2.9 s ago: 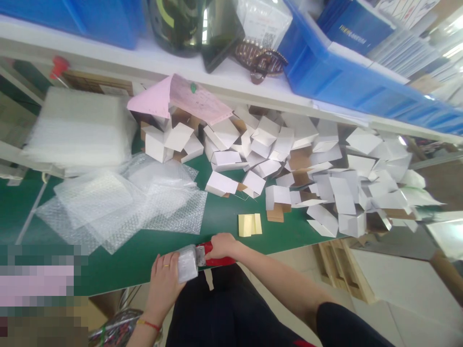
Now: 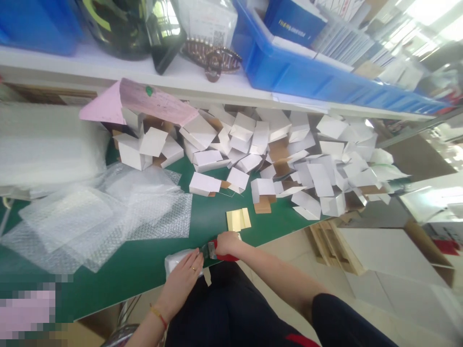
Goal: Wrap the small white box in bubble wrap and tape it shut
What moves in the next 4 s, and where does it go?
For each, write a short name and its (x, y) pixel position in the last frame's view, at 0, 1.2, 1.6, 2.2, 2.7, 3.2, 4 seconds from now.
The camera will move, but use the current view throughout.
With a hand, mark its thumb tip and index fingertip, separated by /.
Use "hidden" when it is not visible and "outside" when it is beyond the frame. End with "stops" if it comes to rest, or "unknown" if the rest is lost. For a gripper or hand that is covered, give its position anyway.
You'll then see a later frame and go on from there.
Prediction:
small white box in bubble wrap: (181, 265) (173, 268) (171, 266) (166, 269) (177, 258) (200, 252) (200, 252)
red tape dispenser: (224, 251) (208, 256) (225, 251) (210, 242) (235, 258) (239, 257) (234, 247)
left hand: (191, 271)/(202, 260) (168, 281)/(167, 258) (180, 269)/(185, 247) (193, 265)/(194, 261) (183, 263)/(166, 243) (183, 267)/(181, 258) (188, 241)/(185, 250)
right hand: (216, 254)/(221, 245) (196, 265)/(206, 249) (209, 259)/(221, 248) (203, 246)/(210, 241) (228, 252)/(236, 258) (234, 255)/(244, 259) (225, 246)/(237, 246)

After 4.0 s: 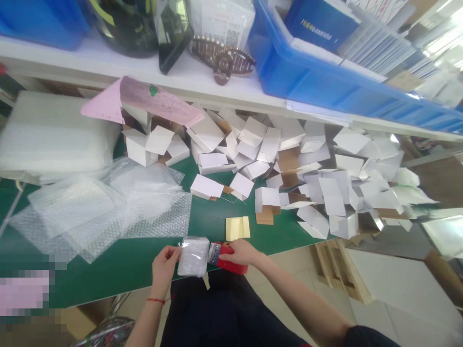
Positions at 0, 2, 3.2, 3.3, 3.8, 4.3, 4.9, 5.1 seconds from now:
small white box in bubble wrap: (194, 257) (178, 263) (148, 266) (148, 265) (152, 266) (143, 282) (143, 284) (133, 287)
red tape dispenser: (229, 258) (196, 261) (164, 265) (168, 265) (186, 258) (182, 267) (166, 275) (155, 278)
left hand: (181, 246)/(178, 254) (165, 249)/(168, 251) (136, 254)/(139, 248) (136, 254)/(140, 247) (137, 256)/(140, 255) (144, 264)/(150, 255) (133, 268)/(138, 254) (123, 268)/(135, 261)
right hand: (219, 257)/(231, 258) (182, 262)/(198, 254) (147, 268)/(162, 258) (156, 268)/(171, 257) (172, 262)/(187, 254) (166, 272)/(181, 258) (145, 283)/(169, 265) (135, 290)/(158, 270)

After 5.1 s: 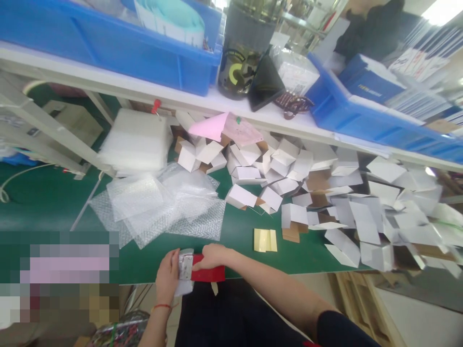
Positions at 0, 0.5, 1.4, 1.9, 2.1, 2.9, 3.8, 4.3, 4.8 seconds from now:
small white box in bubble wrap: (182, 273) (184, 269) (203, 262) (214, 258) stops
red tape dispenser: (204, 268) (218, 264) (249, 278) (250, 289) (250, 293) (237, 303) (231, 291) (228, 290) (228, 287)
left hand: (178, 253)/(182, 251) (194, 269)/(203, 268) (213, 271)/(216, 251) (222, 262)/(218, 272) (212, 261)/(205, 266) (221, 279)/(225, 288) (206, 258)/(202, 263) (209, 258)/(202, 259) (210, 246)/(207, 245)
right hand: (191, 273)/(204, 261) (207, 268)/(213, 257) (245, 270)/(251, 282) (246, 288)/(254, 293) (245, 289)/(253, 297) (231, 318)/(244, 319) (225, 282)/(232, 292) (222, 280)/(230, 289) (223, 278)/(230, 287)

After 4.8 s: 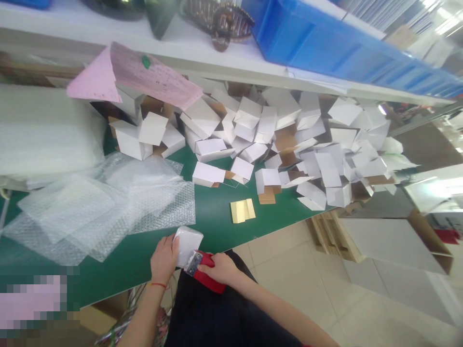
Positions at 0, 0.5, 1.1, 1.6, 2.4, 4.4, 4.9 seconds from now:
small white box in bubble wrap: (187, 248) (191, 253) (170, 265) (165, 266) (147, 272) (148, 274) (150, 270)
red tape dispenser: (207, 272) (223, 262) (196, 274) (202, 264) (192, 264) (226, 219) (226, 222)
left hand: (179, 239)/(179, 237) (177, 246)/(182, 252) (160, 263)/(163, 255) (146, 265)/(154, 264) (123, 275)/(131, 268) (177, 272)/(179, 268) (146, 253)/(144, 256)
right hand: (198, 267)/(210, 270) (212, 261)/(223, 260) (175, 281)/(195, 269) (182, 271)/(198, 263) (171, 272)/(187, 261) (219, 229)/(222, 224) unknown

